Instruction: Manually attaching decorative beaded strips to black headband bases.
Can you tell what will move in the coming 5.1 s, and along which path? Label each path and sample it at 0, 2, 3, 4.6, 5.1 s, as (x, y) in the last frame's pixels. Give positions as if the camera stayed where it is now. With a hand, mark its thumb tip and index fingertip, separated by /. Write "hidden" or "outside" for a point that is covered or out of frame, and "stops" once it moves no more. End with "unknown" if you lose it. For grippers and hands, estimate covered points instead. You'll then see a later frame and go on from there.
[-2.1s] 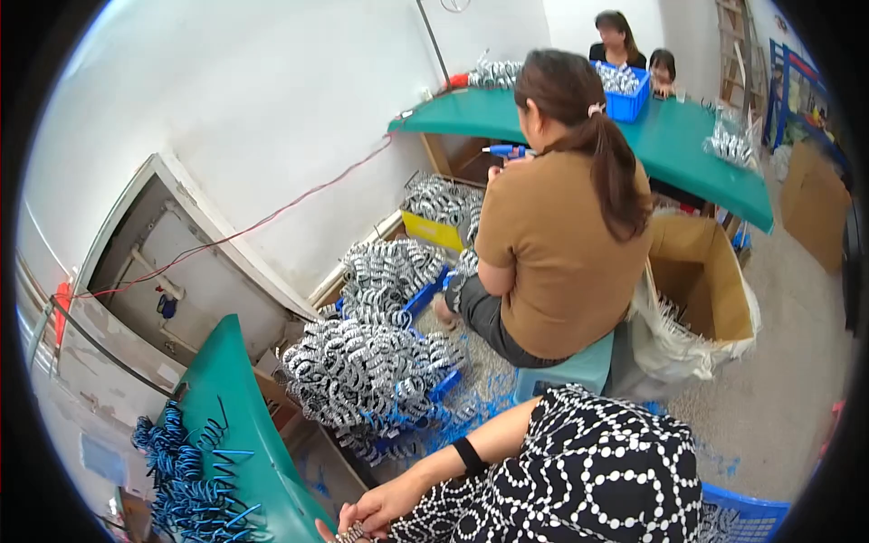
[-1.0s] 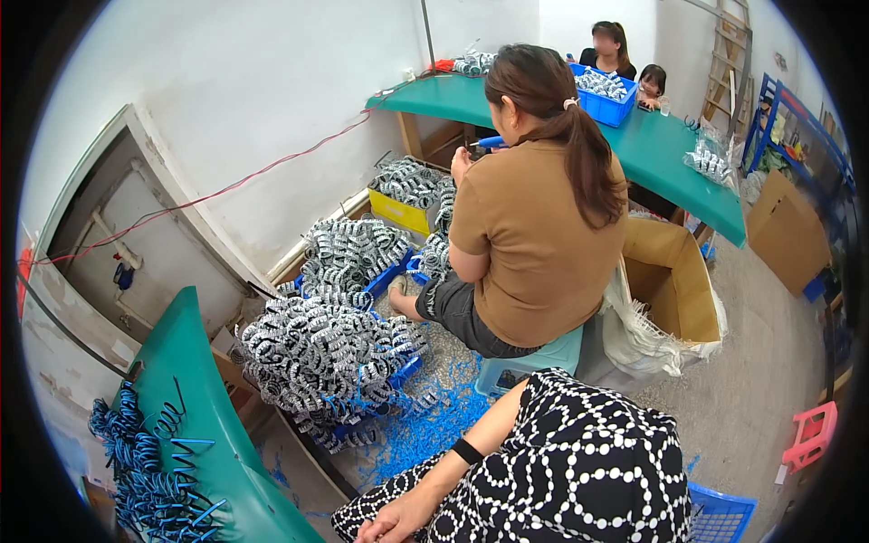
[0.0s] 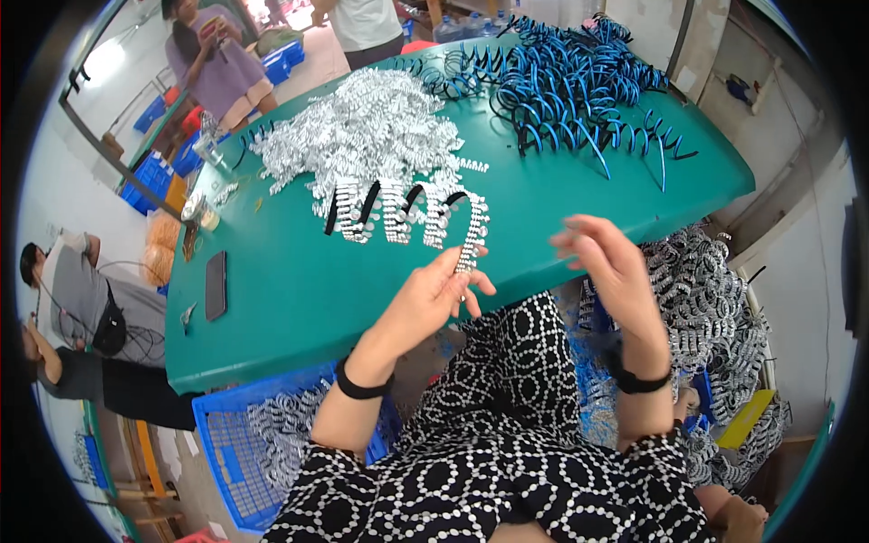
black spiral band covered with silver beads: (405, 213) (438, 316) (442, 351) (345, 420) (224, 432)
left hand: (471, 274)/(483, 253) (443, 336)/(473, 327) (442, 347)/(437, 325) (346, 420)/(349, 407) (235, 448)/(225, 438)
right hand: (581, 244)/(569, 225) (490, 332)/(486, 315) (527, 354)/(522, 339) (518, 347)/(509, 346) (504, 367)/(498, 362)

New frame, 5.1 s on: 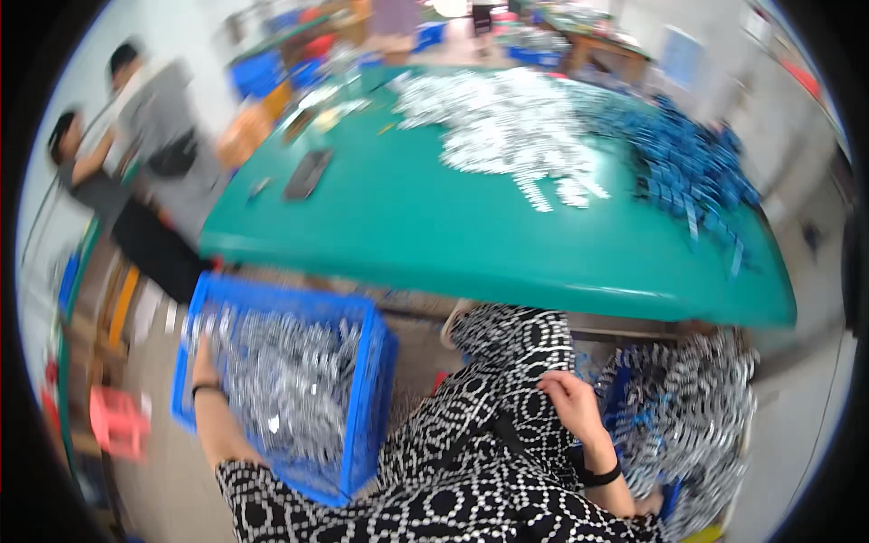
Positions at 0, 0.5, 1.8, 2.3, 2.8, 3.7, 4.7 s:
black spiral headband base: (736, 221) (736, 221) (721, 214) (728, 251) (717, 249) (700, 246) (664, 257)
blue backing tape strip: hidden hidden (684, 220) (654, 291) (655, 277) (657, 256) (622, 260)
left hand: (215, 347)/(208, 332) (198, 278)/(173, 274) (563, 250)/(572, 236) (646, 284)/(656, 254) (704, 294)/(710, 291) (609, 209)/(617, 202) (601, 309)/(605, 318)
right hand: (551, 384)/(546, 378) (577, 377)/(572, 368) (685, 288)/(688, 284) (660, 348)/(662, 334) (715, 313)/(711, 306) (652, 278)/(643, 267) (620, 315)/(624, 302)

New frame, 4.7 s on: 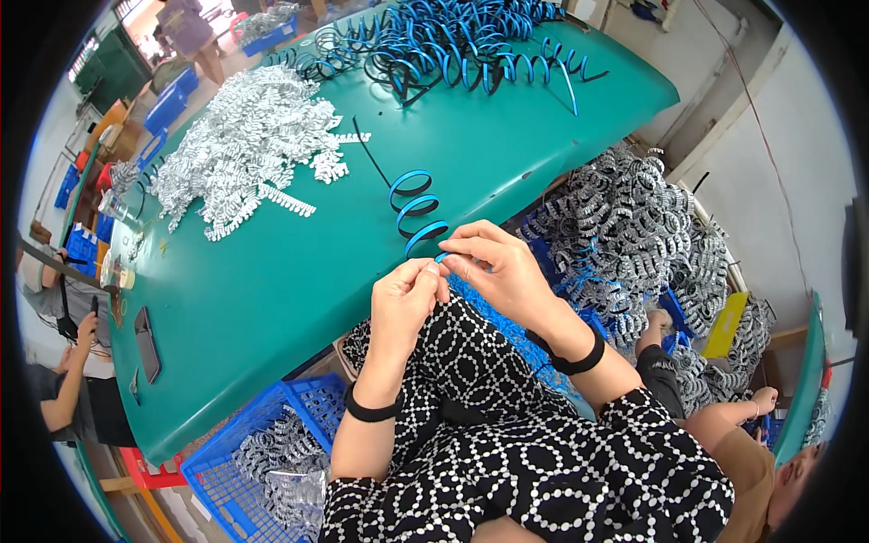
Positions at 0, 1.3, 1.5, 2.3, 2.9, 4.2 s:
blue backing tape strip: (415, 204) (410, 203) (410, 202) (406, 204) (417, 209) (430, 239)
left hand: (432, 268)/(446, 270) (443, 253)/(454, 266) (441, 254)/(450, 268) (442, 248)/(451, 257) (450, 258)/(457, 263) (346, 235)/(382, 221)
right hand: (454, 263)/(449, 245) (458, 248)/(451, 243) (456, 250)/(448, 245) (465, 250)/(465, 245) (476, 246)/(478, 251) (460, 257)/(465, 261)

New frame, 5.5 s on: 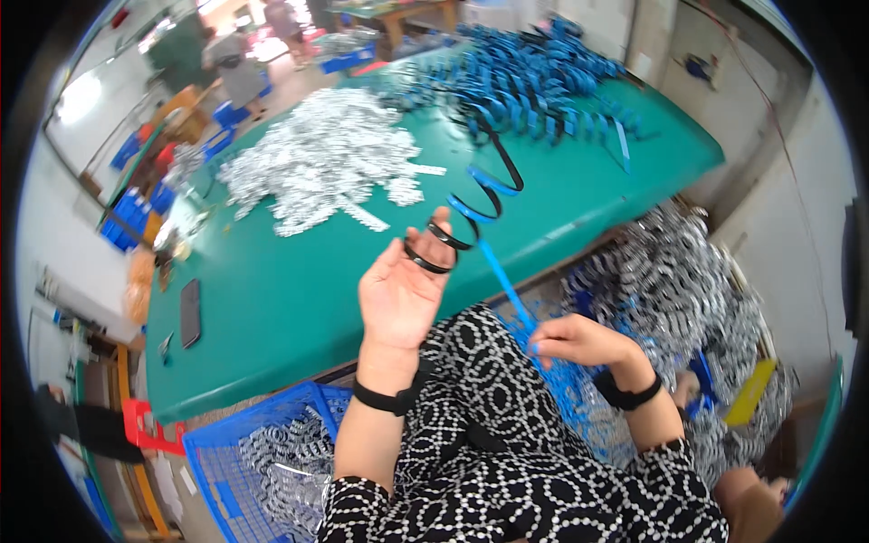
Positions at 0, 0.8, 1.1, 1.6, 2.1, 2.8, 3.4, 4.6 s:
black spiral headband base: (468, 210) (411, 328) (303, 234) (286, 213) (204, 228) (399, 213) (414, 258) (522, 294)
blue backing tape strip: (502, 278) (544, 282) (441, 294) (439, 210) (315, 171) (487, 221) (678, 256) hidden
left hand: (400, 242)/(420, 232) (398, 310)/(405, 297) (267, 260)/(268, 249) (239, 253)/(239, 236) (186, 273)/(179, 254) (390, 271)/(345, 233) (360, 258)/(365, 232) (505, 330)/(481, 261)
right hand: (540, 345)/(538, 353) (706, 245)/(696, 246) (558, 432)/(550, 435) (549, 191)/(545, 198) (440, 175)/(407, 157) (484, 237)/(479, 200) (700, 259)/(691, 251) (548, 317)/(555, 285)

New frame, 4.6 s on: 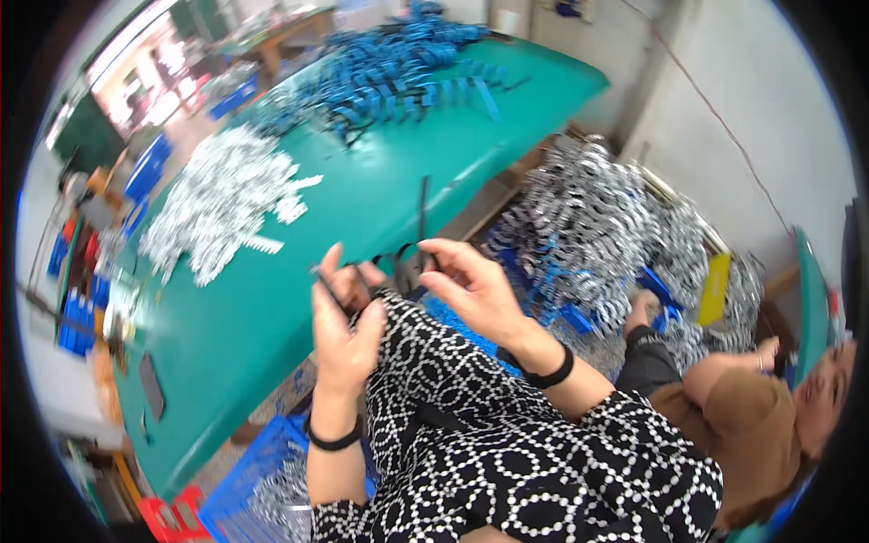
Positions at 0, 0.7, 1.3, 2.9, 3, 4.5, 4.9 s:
black spiral headband base: (387, 267) (248, 395) (156, 383) (157, 167) (174, 150) (191, 179) (194, 179)
silver beaded strip: (263, 244) (263, 244) (265, 245) (241, 241) (247, 237) (228, 219) (234, 221)
left hand: (378, 307)/(336, 251) (219, 457)/(204, 411) (146, 448)/(140, 419) (150, 189)/(157, 172) (168, 173)/(178, 157) (216, 220)/(218, 211) (221, 220)/(222, 208)
right hand: (425, 282)/(421, 248) (291, 391)/(278, 355) (286, 257)/(289, 242) (291, 213)/(273, 196) (266, 199)/(254, 180) (198, 175)/(202, 173) (204, 174)/(207, 172)

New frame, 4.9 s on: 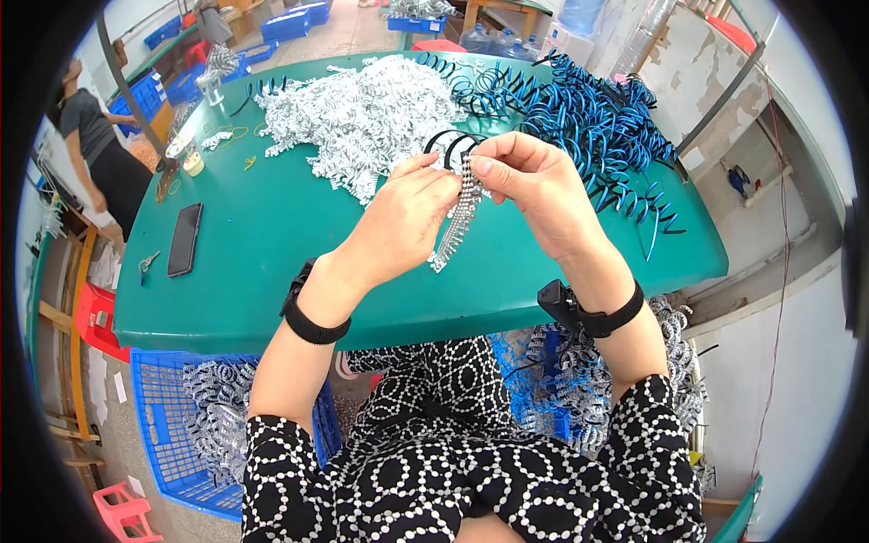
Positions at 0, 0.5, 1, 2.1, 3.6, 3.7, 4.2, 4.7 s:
black spiral headband base: (452, 147) (461, 159) (456, 162) (508, 106) (511, 204) (512, 210) (513, 250) (501, 220)
silver beaded strip: (459, 217) (461, 228) (465, 229) (491, 159) (498, 205) (496, 205) (501, 243) (488, 198)
left hand: (445, 203)/(454, 194) (448, 209)/(462, 201) (452, 200)/(453, 200) (475, 184)/(486, 197) (476, 185)/(492, 152) (478, 189)/(498, 154) (484, 240)/(493, 240) (491, 213)/(495, 196)
right hand: (480, 164)/(476, 158) (480, 170)/(475, 168) (481, 164)/(463, 159) (534, 116)/(523, 114) (584, 197)/(565, 195) (585, 199)/(565, 198) (568, 188)/(544, 189) (525, 197)/(513, 185)

